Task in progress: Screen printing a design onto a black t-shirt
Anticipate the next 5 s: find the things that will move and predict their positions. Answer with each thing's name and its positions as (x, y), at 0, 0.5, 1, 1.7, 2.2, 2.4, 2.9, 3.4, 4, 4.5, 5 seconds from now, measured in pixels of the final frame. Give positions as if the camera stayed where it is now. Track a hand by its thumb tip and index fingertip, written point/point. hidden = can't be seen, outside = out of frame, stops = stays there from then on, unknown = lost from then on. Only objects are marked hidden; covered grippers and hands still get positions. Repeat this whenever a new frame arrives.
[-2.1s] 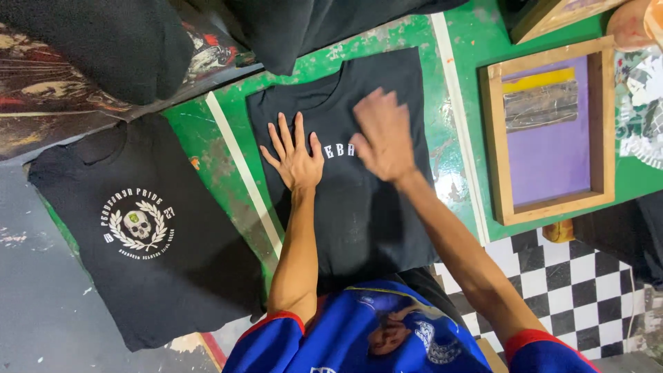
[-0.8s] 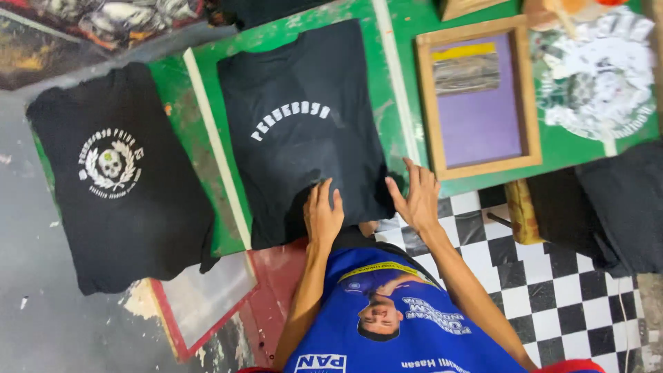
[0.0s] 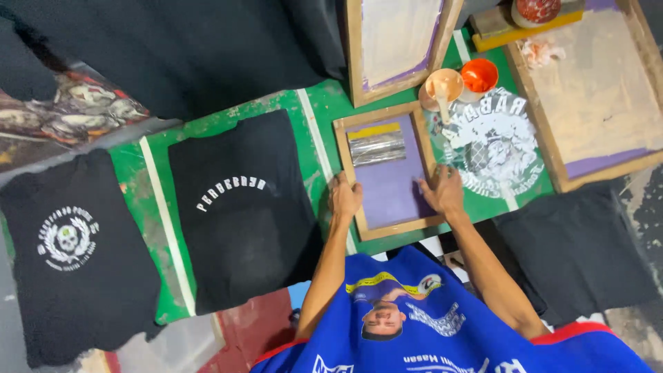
small wooden screen frame with purple mesh: (391, 171) (380, 184) (319, 213) (228, 218) (218, 216) stops
squeegee with yellow blade: (377, 144) (377, 144) (377, 144) (377, 144) (236, 185) (235, 182) (249, 261) (233, 180) (237, 239) (228, 196) (228, 210)
left hand: (358, 185)/(345, 175) (350, 200)/(335, 191) (284, 231)/(272, 224) (200, 234)/(190, 228) (217, 206)/(213, 179) (218, 198)/(216, 175) (231, 272)/(231, 251) (221, 193)/(223, 174) (226, 254)/(225, 229) (220, 209)/(218, 188) (223, 225)/(220, 201)
right hand: (419, 180)/(439, 165) (417, 193)/(428, 179) (356, 225)/(367, 206) (256, 225)/(268, 213) (252, 216)/(253, 199) stops

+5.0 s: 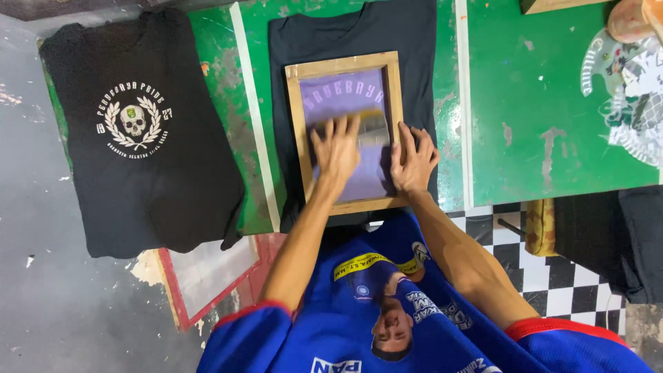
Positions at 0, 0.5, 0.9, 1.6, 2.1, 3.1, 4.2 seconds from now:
small wooden screen frame with purple mesh: (347, 133) (348, 134) (349, 136) (349, 136) (350, 139) (337, 144) (350, 154)
squeegee with yellow blade: (350, 130) (350, 118) (351, 168) (352, 172) (344, 97) (333, 105) (333, 105)
left hand: (351, 148)/(357, 116) (346, 130)/(351, 105) (352, 182)/(358, 152) (352, 174)/(358, 160) (341, 109)/(349, 85) (335, 213)/(327, 201) (341, 217)/(336, 200)
right hand: (394, 145)/(401, 125) (394, 144)/(401, 124) (395, 144)/(401, 124) (394, 144)/(401, 124) (395, 145)/(401, 125) (380, 213)/(382, 194) (388, 215)/(401, 190)

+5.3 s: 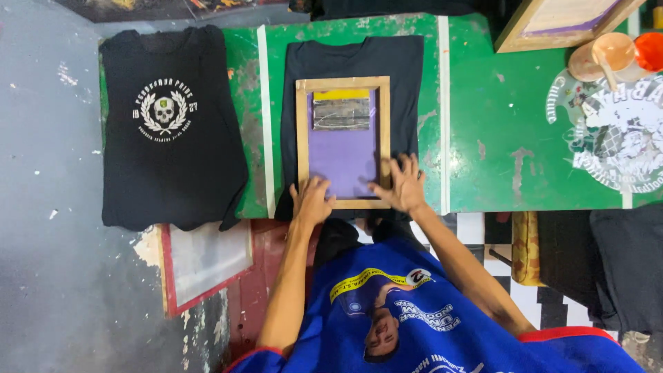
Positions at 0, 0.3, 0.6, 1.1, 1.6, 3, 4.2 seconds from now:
squeegee with yellow blade: (341, 110) (341, 110) (345, 105) (346, 97) (347, 174) (348, 100) (349, 94)
left hand: (335, 199)/(329, 183) (341, 149)/(343, 121) (345, 131)/(355, 104) (346, 109)/(354, 90) (345, 188)/(353, 166) (347, 109)/(355, 94) (346, 108)/(357, 88)
right hand: (369, 190)/(385, 161) (376, 145)/(389, 126) (384, 141)/(389, 125) stops

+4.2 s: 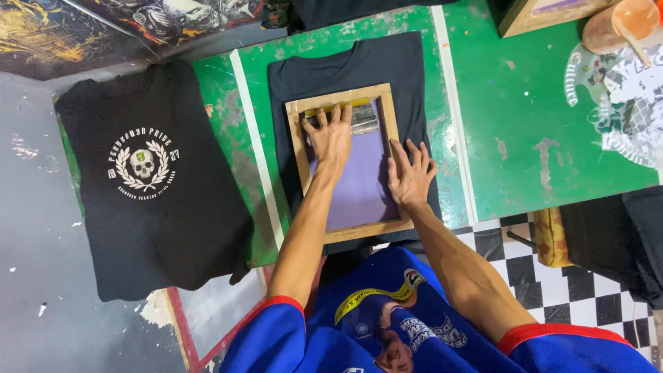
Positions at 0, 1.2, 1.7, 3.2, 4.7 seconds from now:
squeegee with yellow blade: (342, 118) (351, 210) (343, 125) (345, 157) (341, 149)
left hand: (340, 129)/(348, 106) (350, 212)/(358, 194) (342, 130)/(348, 114) (349, 164)/(356, 142) (346, 243)/(340, 229)
right hand: (390, 159)/(393, 141) (389, 157)/(393, 139) (392, 162)/(395, 144) (389, 164)/(394, 145) (393, 239)/(394, 218)

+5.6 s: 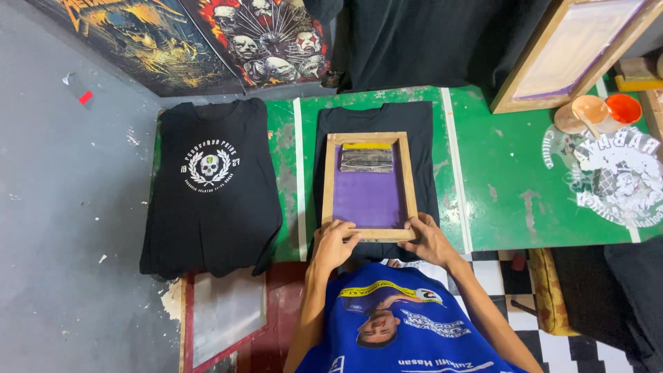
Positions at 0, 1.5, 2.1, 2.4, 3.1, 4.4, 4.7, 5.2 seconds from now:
squeegee with yellow blade: (367, 157) (371, 141) (370, 145) (369, 149) (366, 141) (365, 111) (378, 148) (370, 160)
left hand: (359, 234)/(355, 225) (363, 168)/(369, 141) (363, 160)/(369, 146) (360, 164)/(368, 150) (359, 157)/(367, 141) (354, 129)/(364, 110) (367, 165)/(380, 148) (366, 172)/(371, 157)
right hand: (398, 246)/(405, 228) (402, 186)/(407, 171) stops

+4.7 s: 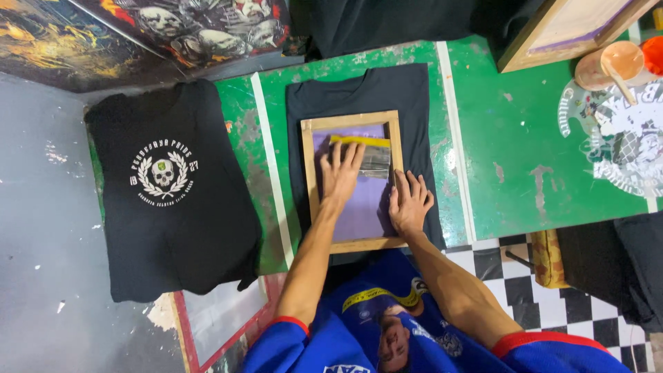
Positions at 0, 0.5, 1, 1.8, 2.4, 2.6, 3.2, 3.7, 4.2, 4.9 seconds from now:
squeegee with yellow blade: (359, 156) (354, 162) (352, 141) (353, 150) (354, 185) (354, 185) (346, 150) (350, 150) stops
left hand: (350, 164)/(363, 145) (350, 168)/(355, 150) (347, 144)/(354, 129) (348, 157)/(352, 140) (349, 188)/(355, 173) (348, 186)/(356, 172) (341, 154)/(348, 137) (348, 157)/(352, 137) stops

